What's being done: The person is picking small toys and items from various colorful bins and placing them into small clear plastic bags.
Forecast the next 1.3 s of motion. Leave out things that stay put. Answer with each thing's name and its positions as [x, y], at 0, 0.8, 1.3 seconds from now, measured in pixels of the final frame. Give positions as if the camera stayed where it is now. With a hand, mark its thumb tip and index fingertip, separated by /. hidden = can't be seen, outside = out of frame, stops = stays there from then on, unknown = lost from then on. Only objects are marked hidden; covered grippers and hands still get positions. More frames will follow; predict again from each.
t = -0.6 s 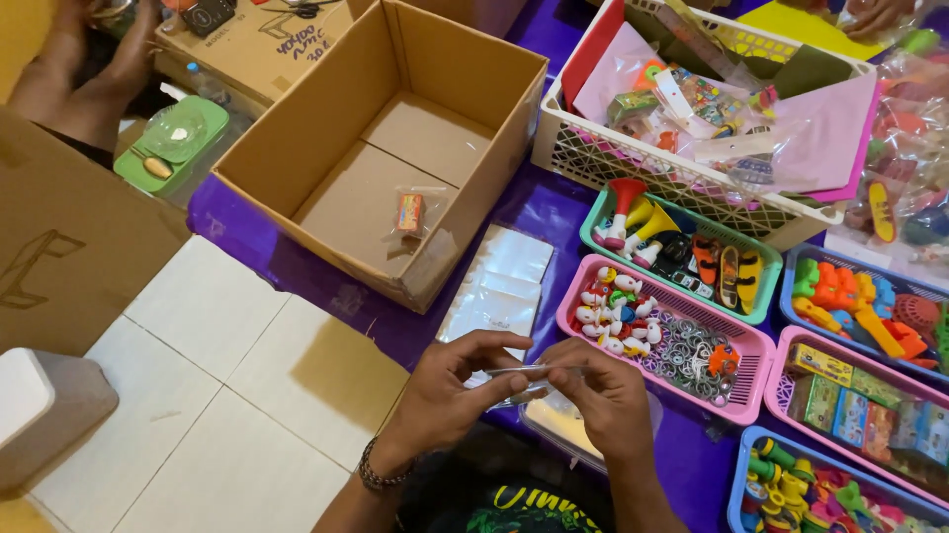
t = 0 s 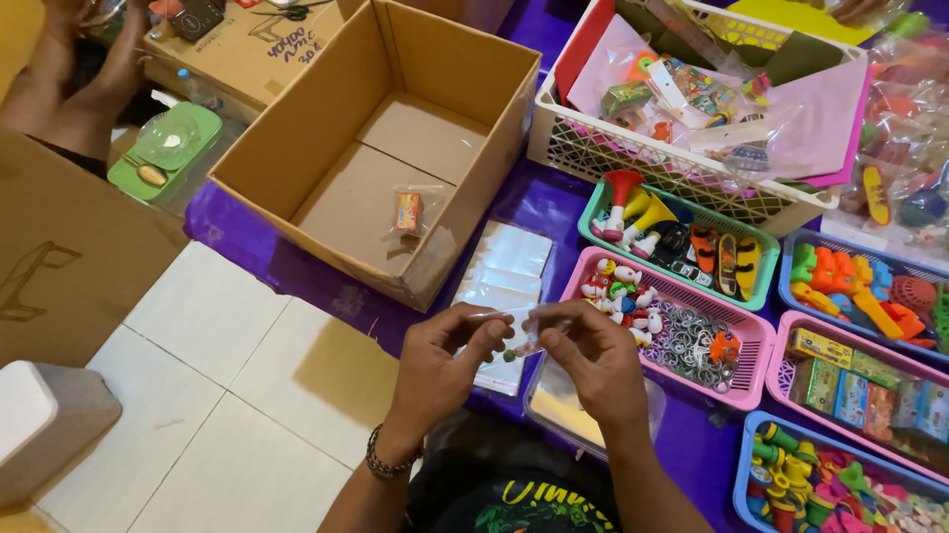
small clear plastic bag with orange toy box: [515, 336] [391, 215] [388, 211]
left hand: [508, 325]/[509, 318] [367, 203]/[333, 165] [372, 205]/[327, 167]
right hand: [540, 333]/[532, 317] [414, 205]/[417, 185] [416, 200]/[430, 158]

